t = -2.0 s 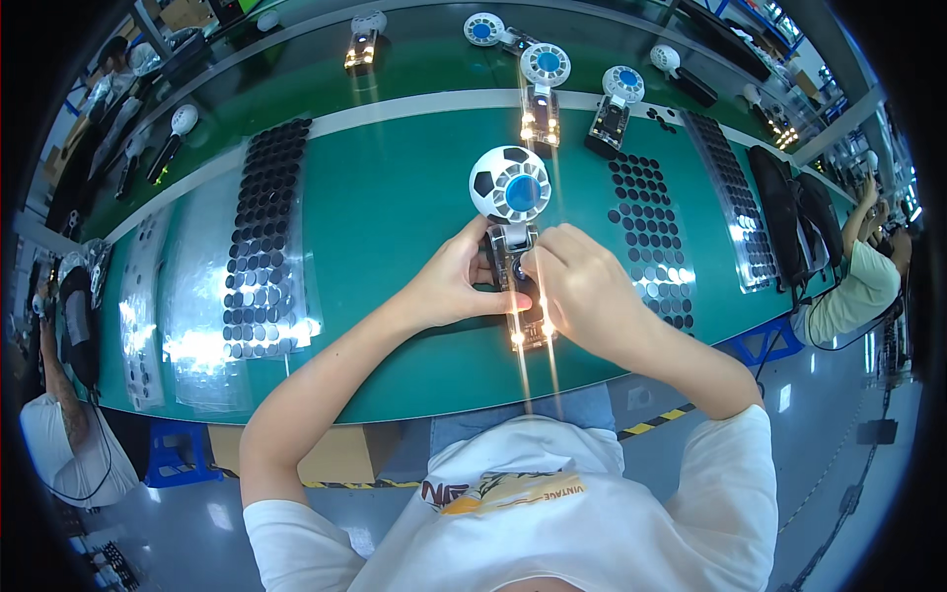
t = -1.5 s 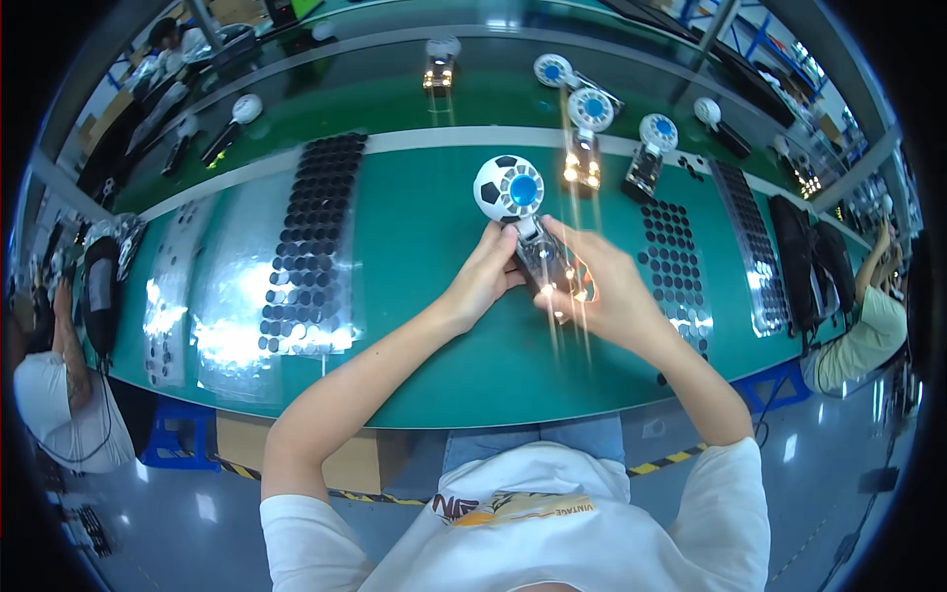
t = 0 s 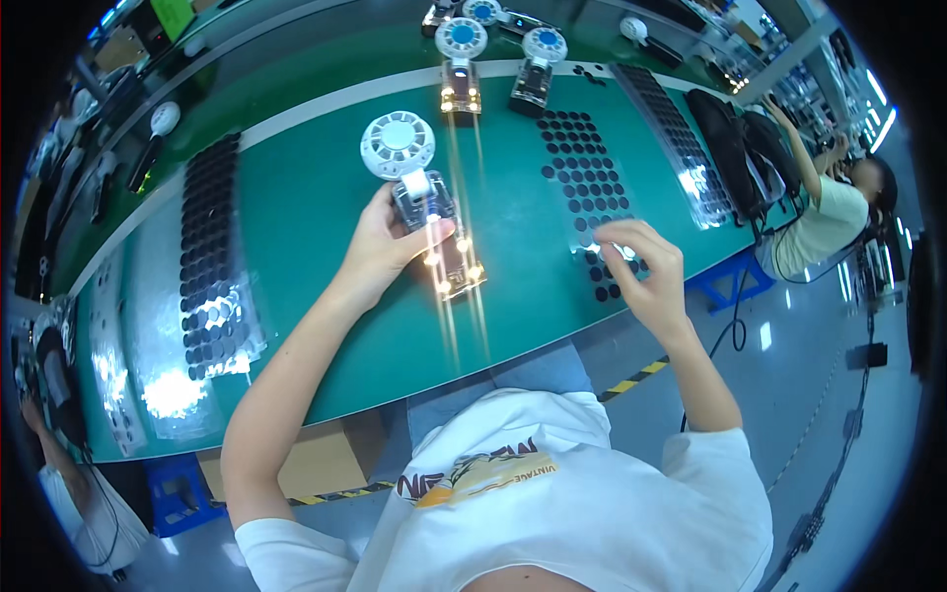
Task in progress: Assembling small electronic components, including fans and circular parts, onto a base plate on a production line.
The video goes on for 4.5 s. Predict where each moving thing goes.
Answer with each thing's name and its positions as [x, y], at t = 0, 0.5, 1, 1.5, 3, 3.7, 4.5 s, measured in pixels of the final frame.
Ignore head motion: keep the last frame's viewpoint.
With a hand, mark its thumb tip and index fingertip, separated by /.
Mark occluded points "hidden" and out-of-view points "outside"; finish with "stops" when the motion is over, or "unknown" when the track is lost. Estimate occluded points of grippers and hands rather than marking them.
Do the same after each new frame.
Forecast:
white handheld fan with lit handle: [423, 204] [434, 207] [422, 208] [400, 206] [332, 132] [508, 6] [508, 6]
white handheld fan with lit handle: [460, 68] [460, 68] [460, 68] [460, 68] [460, 68] [393, 153] [404, 196]
narrow sheet of black round stickers: [587, 200] [592, 216] [579, 188] [575, 177] [575, 177] [575, 177] [590, 216]
left hand: [449, 228]/[428, 184] [451, 245]/[428, 188] [465, 260]/[441, 188] [474, 266]/[445, 186] [370, 192]/[379, 148] [398, 195]/[396, 168] [434, 235]/[402, 170]
right hand: [589, 269]/[582, 240] [607, 332]/[605, 323] [608, 274]/[607, 263] [472, 223]/[461, 222] [396, 163]/[387, 116] [424, 196]/[407, 161] [625, 326]/[621, 309]

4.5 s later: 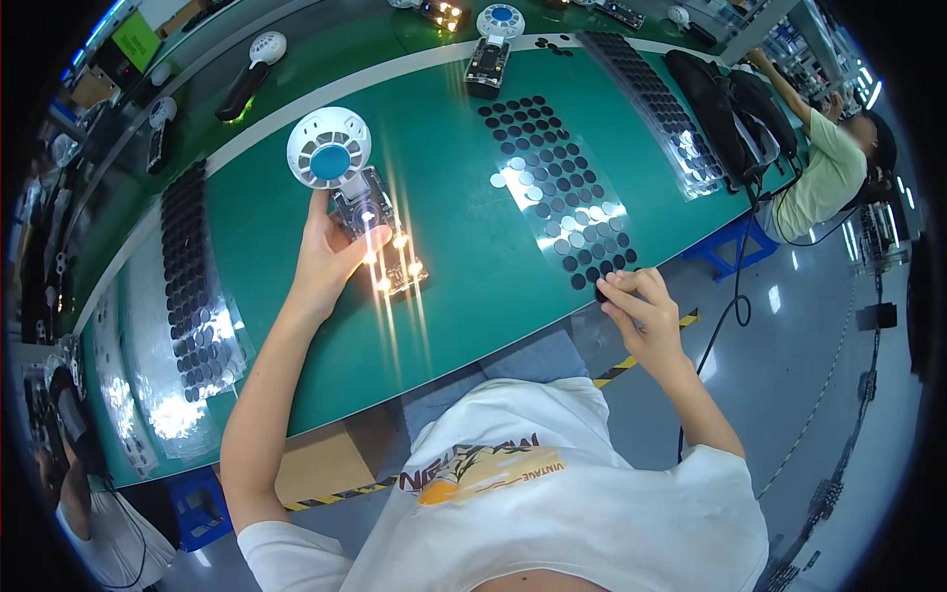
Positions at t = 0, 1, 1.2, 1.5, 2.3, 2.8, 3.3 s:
white handheld fan with lit handle: [357, 198] [327, 213] [317, 210] [308, 214] [351, 8] outside outside
white handheld fan with lit handle: [252, 75] [252, 75] [252, 75] [252, 75] [252, 75] [308, 26] [277, 201]
narrow sheet of black round stickers: [559, 192] [479, 151] stops
left hand: [388, 234]/[353, 172] [414, 250]/[372, 171] [412, 250]/[373, 172] [412, 249]/[371, 173] [364, 196]/[356, 151] [380, 201]/[381, 159] [356, 198]/[354, 170]
right hand: [608, 306]/[602, 288] [405, 207]/[391, 205] [402, 207]/[389, 205] [401, 214]/[385, 206] [384, 53]/[398, 26] [349, 59]/[346, 44] [438, 223]/[413, 171]

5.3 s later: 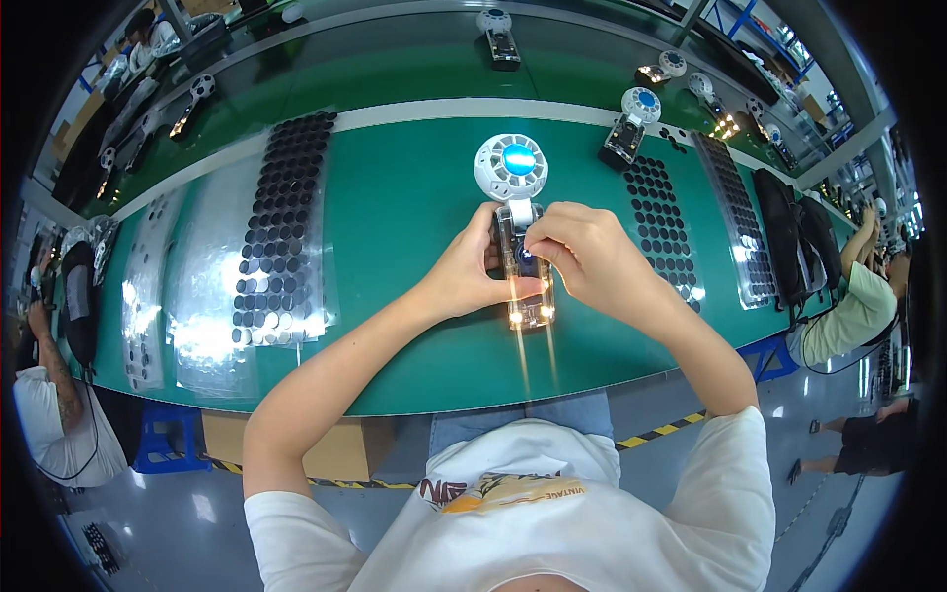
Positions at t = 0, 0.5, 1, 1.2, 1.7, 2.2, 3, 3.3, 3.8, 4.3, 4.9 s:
white handheld fan with lit handle: [516, 226] [515, 225] [479, 189] [444, 121] [690, 92] stops
white handheld fan with dark handle: [499, 38] [499, 38] [499, 38] [499, 38] [561, 38] [527, 210] [598, 238] [572, 234] [529, 233] [510, 229] [485, 203]
narrow sheet of black round stickers: [661, 234] [661, 234] [661, 234] [661, 234] [661, 234] [661, 234] [657, 268] [648, 263] [651, 249] stops
right hand: [549, 247]/[537, 245] [534, 253]/[529, 243] [508, 239]/[505, 189] [470, 153]/[483, 107] [554, 69]/[557, 67] [559, 294]/[540, 273] [679, 372]/[681, 357] [679, 375]/[681, 366] [549, 256]/[544, 253] [539, 251]/[535, 248] [522, 247]/[511, 212]

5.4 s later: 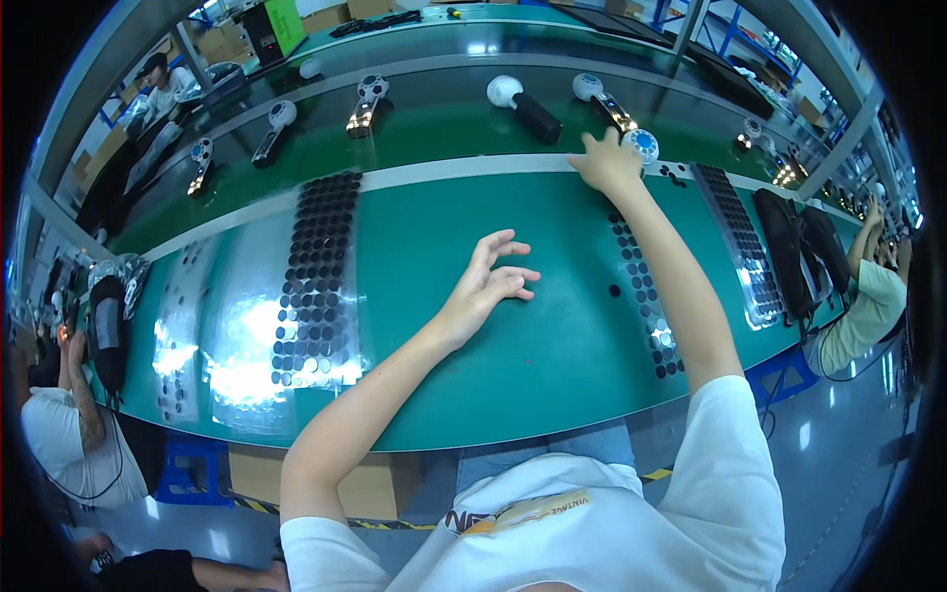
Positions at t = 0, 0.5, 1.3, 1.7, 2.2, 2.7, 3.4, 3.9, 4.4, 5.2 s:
white handheld fan with dark handle: [632, 160] [563, 221] [558, 270] [555, 292] [552, 294] [546, 293] [522, 242] [603, 100] stops
soccer-pattern handheld fan: [367, 105] [367, 105] [367, 105] [367, 105] [367, 105] [367, 105] [367, 105] [367, 105] [367, 105] [552, 86]
narrow sheet of black round stickers: [645, 299] [645, 299] [667, 303] [656, 274] [656, 274] [656, 274] [656, 274] [656, 274] [656, 274] hidden
left hand: [516, 273]/[512, 229] [523, 278]/[526, 245] unknown
right hand: [567, 151]/[590, 139] [556, 285]/[548, 263] [700, 392]/[702, 381] [705, 376]/[710, 370] [576, 312]/[569, 310] [564, 315]/[555, 311] [544, 298]/[540, 254] [601, 213]/[600, 208] [655, 230]/[655, 223] [546, 118]/[548, 113]

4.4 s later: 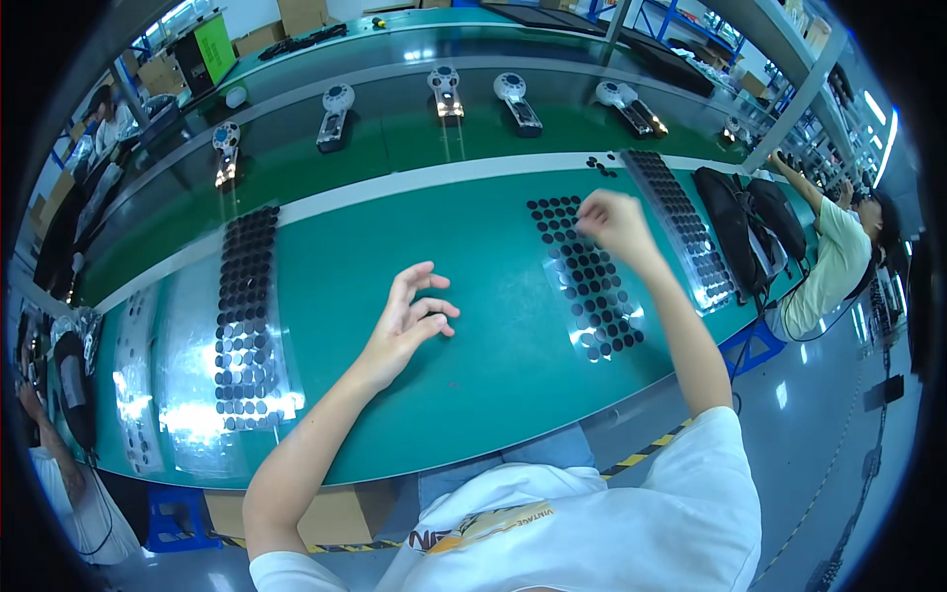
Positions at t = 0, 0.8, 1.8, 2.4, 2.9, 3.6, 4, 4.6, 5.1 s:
soccer-pattern handheld fan: [445, 93] [471, 93] [429, 295] [427, 298] [426, 298] [438, 299] [441, 298] [427, 306] [418, 296]
narrow sheet of black round stickers: [584, 278] hidden [595, 299] [593, 308] [593, 317] [587, 311] [586, 311] [578, 291] [578, 291]
left hand: [442, 320]/[433, 263] [462, 338]/[472, 293] [444, 329]/[428, 271] [455, 336]/[440, 267] [451, 333]/[435, 266] [451, 335]/[432, 271] [450, 333]/[433, 268] [465, 347]/[445, 273] [464, 352]/[446, 272]
right hand: [582, 227]/[582, 220] [466, 122]/[467, 117] [598, 388]/[598, 375] [607, 395]/[623, 397] [602, 414]/[612, 401] [617, 401]/[621, 403] [626, 389]/[627, 380] [470, 310]/[458, 308] [460, 317]/[446, 310]

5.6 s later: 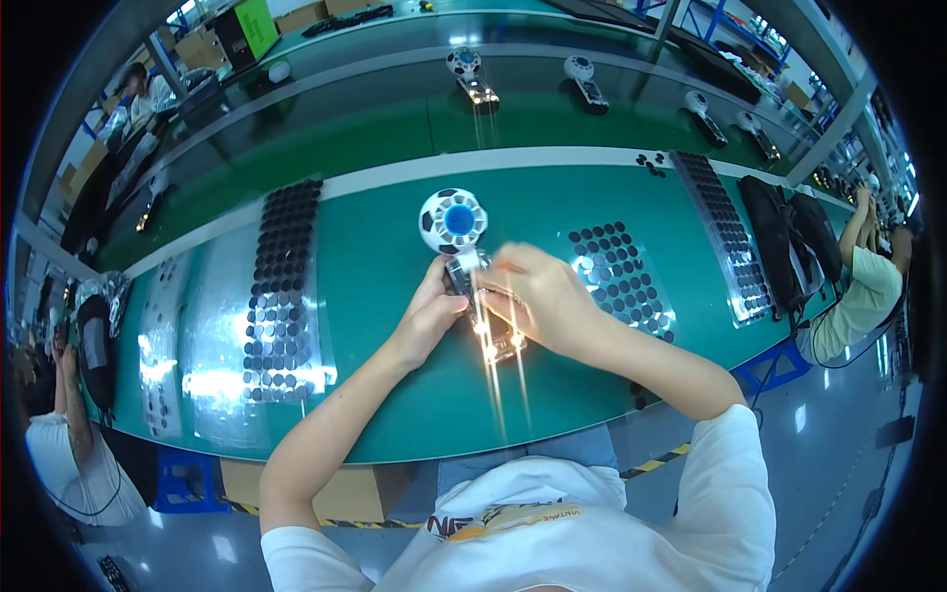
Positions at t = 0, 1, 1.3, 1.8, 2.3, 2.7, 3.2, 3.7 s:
soccer-pattern handheld fan: [472, 271] [590, 98] stops
white handheld fan with dark handle: [586, 83] [606, 72] [549, 60] [534, 91] [514, 212] [519, 232] [525, 241] [525, 241]
soccer-pattern handheld fan: [472, 78] [472, 78] [496, 71] [482, 102] [461, 285] [476, 296] [488, 278] [488, 278]
clear plastic sheet with a few black stickers: [161, 348] [161, 348] [161, 348] [161, 348] [161, 348] [165, 342] [224, 324] [417, 401]
left hand: [470, 305]/[470, 251] [499, 308]/[498, 254] [510, 301]/[511, 253] [514, 302]/[525, 265] [186, 315]/[169, 296] [166, 381]/[155, 379] [300, 415]/[297, 396] [423, 430]/[407, 397]
right hand: [492, 304]/[477, 270] [595, 88]/[596, 86] [525, 91]/[548, 78] [530, 120]/[554, 117] [534, 291]/[559, 258] [541, 339]/[536, 280] [577, 406]/[559, 348] [528, 443]/[511, 428]

